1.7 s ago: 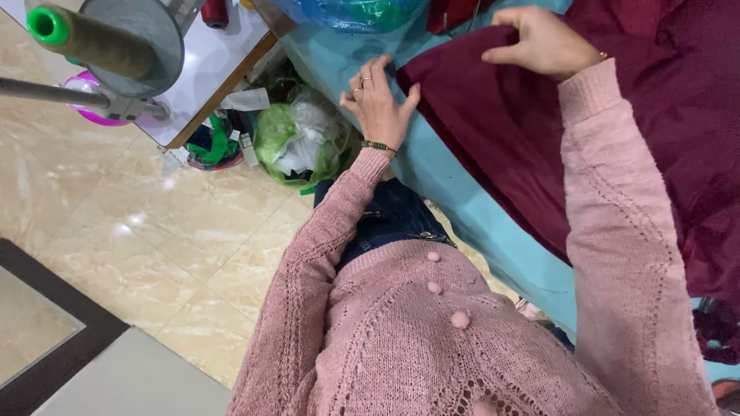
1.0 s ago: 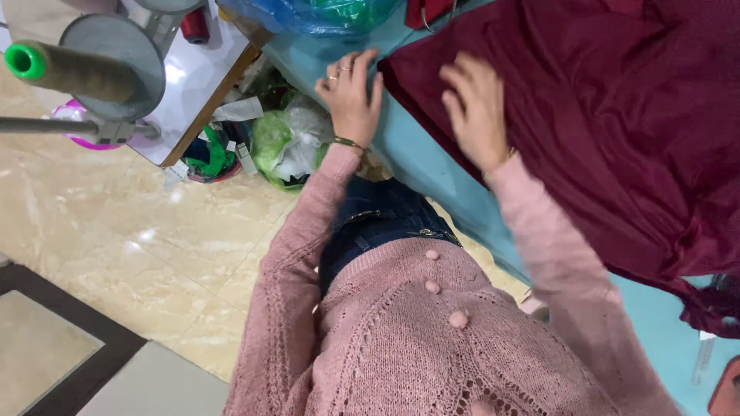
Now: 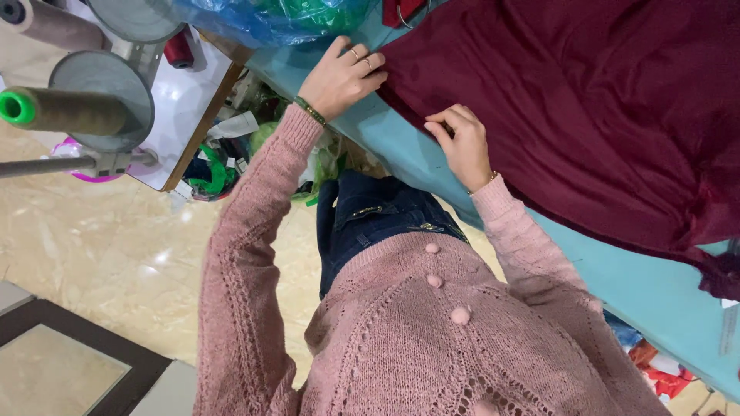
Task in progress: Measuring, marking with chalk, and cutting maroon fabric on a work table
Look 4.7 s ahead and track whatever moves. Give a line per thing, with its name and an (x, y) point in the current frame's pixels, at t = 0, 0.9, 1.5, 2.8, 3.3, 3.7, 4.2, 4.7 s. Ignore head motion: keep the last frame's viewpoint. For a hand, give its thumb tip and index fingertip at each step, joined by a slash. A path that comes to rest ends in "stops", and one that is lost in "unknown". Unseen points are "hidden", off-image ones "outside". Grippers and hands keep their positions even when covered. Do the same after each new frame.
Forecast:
maroon fabric garment: (607, 104) (601, 96) (596, 110) (606, 133) (603, 132) (592, 136) (591, 140) (588, 143)
left hand: (377, 67)/(384, 71) (364, 65)/(369, 68) (383, 66)/(373, 55) (466, 141)/(463, 138) (466, 148)/(464, 144) (491, 170)/(499, 164) (510, 171)/(502, 172) (502, 192)/(528, 177)
right hand: (427, 122)/(429, 123) (418, 128)/(425, 127) (457, 178)/(463, 162) (480, 168)/(496, 155) (496, 179)/(500, 169) (539, 199)/(551, 185) (517, 186)/(524, 180) (523, 215)/(541, 192)

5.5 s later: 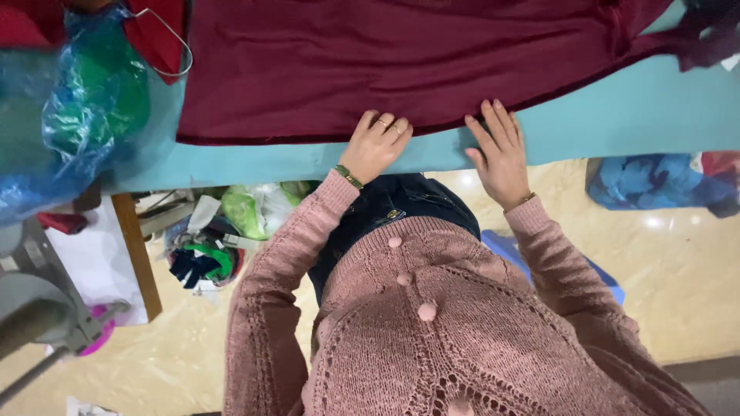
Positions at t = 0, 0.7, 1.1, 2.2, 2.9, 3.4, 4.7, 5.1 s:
maroon fabric garment: (416, 49) (448, 34) (448, 34) (400, 15) (401, 43) (406, 40) stops
left hand: (410, 131)/(407, 131) (426, 160)/(409, 124) (361, 139)/(314, 123) (193, 81)/(190, 103) (192, 103)/(172, 90) (402, 158)/(394, 114) (562, 131)/(570, 86) (571, 140)/(584, 98)
right hand: (463, 149)/(466, 117) (420, 169)/(409, 121) (405, 178)/(390, 129) (294, 184)/(269, 153) (333, 171)/(315, 134) (501, 108)/(506, 67) (606, 107)/(598, 68) (605, 119)/(608, 86)

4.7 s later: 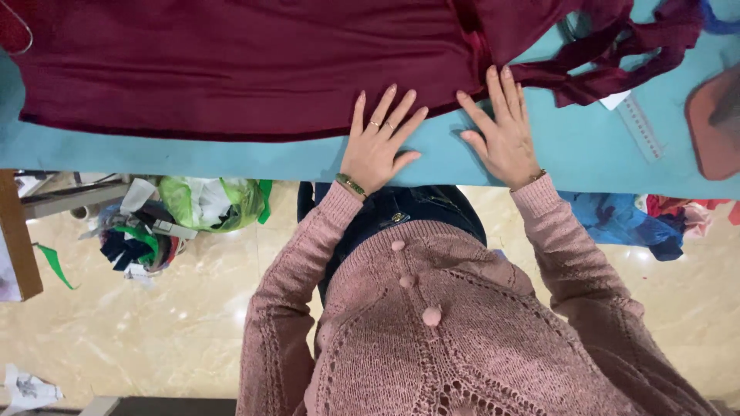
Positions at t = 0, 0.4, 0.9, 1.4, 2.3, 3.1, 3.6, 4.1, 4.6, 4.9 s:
long clear plastic ruler: (634, 119) (634, 119) (634, 119) (634, 119) (611, 119) (608, 157) (614, 249) (730, 261) (310, 197) (397, 263)
white tailor's chalk: (614, 99) (614, 99) (614, 99) (614, 99) (638, 156) (644, 224) (607, 206) (560, 183) (502, 155) (489, 177)
left hand: (425, 154)/(426, 109) (435, 165)/(444, 123) (439, 171)/(448, 126) (438, 172)/(447, 129) (437, 172)/(446, 130) (434, 171)/(442, 130) (435, 172)/(445, 133) (432, 170)/(441, 143) (441, 183)/(433, 156) (467, 181)/(462, 164)
right hand: (461, 135)/(458, 94) (468, 148)/(471, 114) (638, 103)/(647, 96) (623, 131)/(650, 121) (621, 143)/(640, 161) (626, 216)/(636, 216) (666, 370)/(666, 378) (685, 373)/(679, 366) (478, 166)/(490, 156) (477, 194)/(483, 178)

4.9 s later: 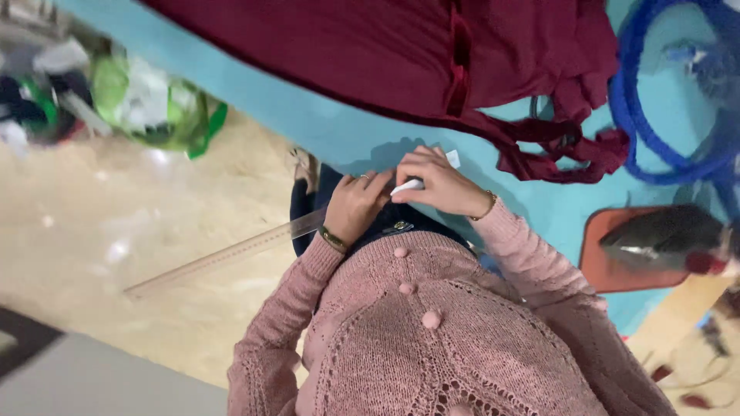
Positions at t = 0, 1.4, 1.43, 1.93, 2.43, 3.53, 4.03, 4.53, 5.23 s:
long clear plastic ruler: (289, 229) (339, 245) (339, 245) (348, 239) (307, 270) (300, 192) (373, 247) stops
white tailor's chalk: (407, 186) (410, 152) (410, 153) (421, 162) (435, 206) (455, 180) (456, 162) (455, 125) (425, 97)
left hand: (392, 191)/(394, 172) (350, 170)/(348, 145) (351, 169)/(350, 144) (375, 163)/(373, 139) (401, 199)/(398, 184) (278, 207)/(278, 179) (387, 207)/(391, 187) stops
right hand: (393, 201)/(405, 190) (398, 158)/(409, 149) (398, 158)/(406, 146) (413, 166)/(420, 157) (429, 208)/(434, 197) (457, 183)/(459, 176) (459, 166)/(459, 159) (459, 127)/(457, 121) (430, 99)/(424, 88)

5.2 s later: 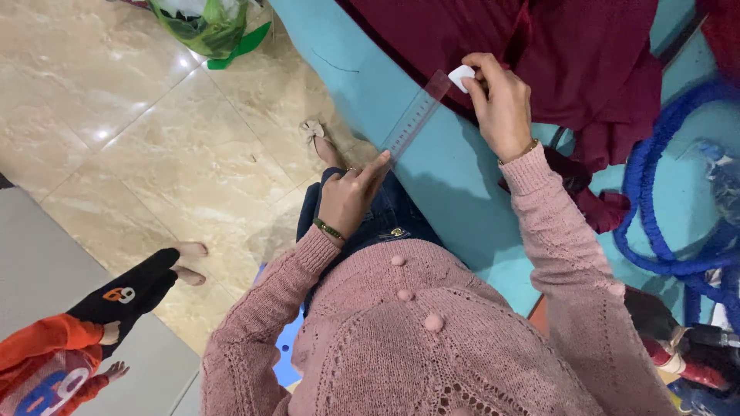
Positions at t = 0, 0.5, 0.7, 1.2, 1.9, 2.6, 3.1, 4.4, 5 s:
long clear plastic ruler: (345, 210) (344, 211) (345, 213) (344, 213) (298, 188) (290, 192) (284, 205) (240, 153) (234, 166)
white tailor's chalk: (461, 77) (454, 71) (456, 76) (484, 79) (441, 59) (433, 49) (418, 44) (390, 5) outside
left hand: (382, 176)/(386, 153) (383, 175)/(386, 152) (382, 176)/(386, 152) (382, 176)/(385, 153) (346, 144)/(351, 121) (342, 140)/(346, 119) (343, 142)/(345, 119) (298, 105)/(303, 83) (301, 104)/(303, 82)
right hand: (466, 80)/(465, 64) (457, 71)/(453, 61) (460, 74)/(453, 68) (489, 80)/(483, 70) (444, 62)/(447, 43) (437, 51)/(439, 30) (423, 45)/(415, 31) (396, 8)/outside outside

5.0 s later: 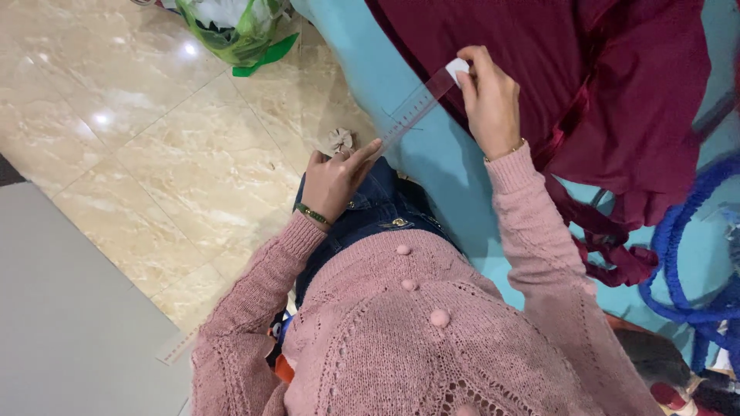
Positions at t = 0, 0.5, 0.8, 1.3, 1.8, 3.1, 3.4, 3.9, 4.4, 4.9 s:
long clear plastic ruler: (308, 215) (311, 215) (312, 211) (286, 177) (270, 156) (262, 167) (262, 167) (263, 163) (230, 107) (228, 109)
white tailor's chalk: (458, 70) (459, 74) (454, 67) (460, 62) (443, 58) (427, 30) (421, 26) (448, 43) (422, 20) (409, 13)
left hand: (372, 160)/(378, 141) (374, 159)/(378, 141) (372, 161)/(379, 139) (338, 137)/(349, 116) (329, 116)/(343, 97) (329, 119)/(341, 100) (327, 118)/(341, 99) (327, 117)/(339, 98) (298, 71)/(308, 57) (296, 76)/(306, 54)
right hand: (463, 72)/(461, 61) (458, 72)/(458, 68) (458, 69)/(457, 65) (466, 63)/(469, 56) (449, 61)/(454, 55) (430, 37)/(431, 12) (424, 35)/(421, 13) (452, 56)/(446, 31) (429, 24)/outside (416, 18)/outside

